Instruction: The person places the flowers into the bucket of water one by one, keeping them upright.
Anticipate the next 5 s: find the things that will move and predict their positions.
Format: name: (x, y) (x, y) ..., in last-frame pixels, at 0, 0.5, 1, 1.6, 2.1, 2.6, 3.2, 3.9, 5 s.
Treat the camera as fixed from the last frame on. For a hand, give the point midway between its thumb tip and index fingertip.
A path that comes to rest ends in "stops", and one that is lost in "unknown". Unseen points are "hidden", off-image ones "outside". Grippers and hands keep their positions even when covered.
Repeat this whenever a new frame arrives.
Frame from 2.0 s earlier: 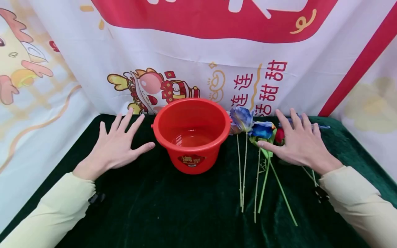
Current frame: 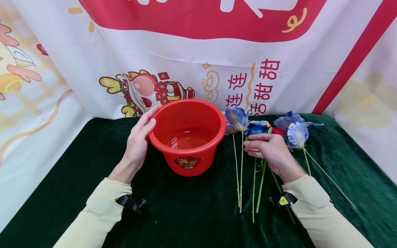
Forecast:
light blue iris flower: (243, 133) (243, 133) (244, 128) (248, 121) (245, 111) (229, 90) (198, 77) (175, 58) (163, 97)
right hand: (243, 139) (239, 145) (240, 138) (245, 128) (242, 117) (227, 99) (198, 89) (176, 70) (170, 112)

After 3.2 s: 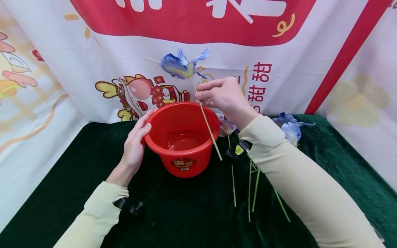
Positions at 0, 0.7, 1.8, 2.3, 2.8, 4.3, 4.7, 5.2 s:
light blue iris flower: (192, 79) (169, 62) (158, 99) (157, 109) (153, 113) stops
left hand: (148, 114) (148, 115) (149, 115) (148, 116) (149, 116) (148, 125) stops
right hand: (193, 91) (170, 73) (166, 114) (167, 125) (167, 122) (232, 123) (236, 137) (231, 143)

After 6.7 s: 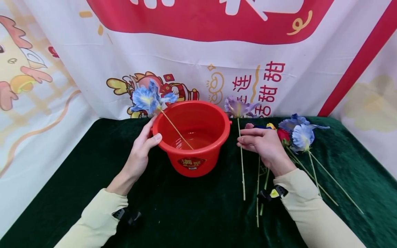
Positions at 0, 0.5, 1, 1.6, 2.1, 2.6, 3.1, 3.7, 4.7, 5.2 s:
purple iris flower: (238, 120) (240, 115) (238, 115) (232, 105) (218, 86) (197, 69) (190, 59) (180, 83) (176, 102) (175, 102)
right hand: (237, 134) (238, 129) (237, 128) (233, 121) (220, 102) (198, 86) (189, 78) (183, 102) (183, 120) (182, 122)

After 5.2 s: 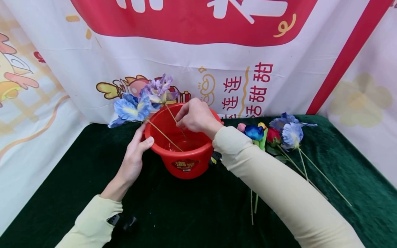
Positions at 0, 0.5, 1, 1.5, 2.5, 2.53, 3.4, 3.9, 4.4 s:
right hand: (174, 124) (174, 120) (184, 104) (236, 109) (251, 149) (251, 149) (248, 154) (247, 152) (247, 145)

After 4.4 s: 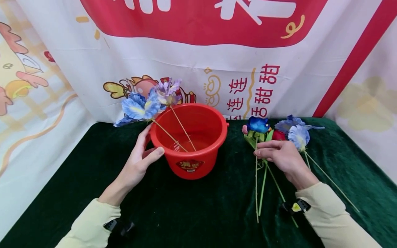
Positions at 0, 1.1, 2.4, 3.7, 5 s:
dark blue rose: (257, 136) (251, 114) (204, 65) (172, 108) (164, 112)
right hand: (252, 147) (245, 123) (200, 77) (174, 118) (193, 111)

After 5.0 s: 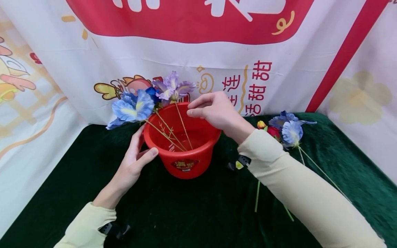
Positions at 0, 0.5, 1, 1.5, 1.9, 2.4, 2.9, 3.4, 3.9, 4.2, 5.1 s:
yellow-orange tulip: (259, 182) (259, 182) (259, 182) (259, 182) (259, 182) (261, 160) (261, 160) (261, 159) (260, 157) (258, 157) (255, 158)
right hand: (186, 110) (221, 107) (251, 123) (257, 143) (260, 147) (259, 152) (258, 151) (258, 148) (254, 145) (252, 145) (248, 146)

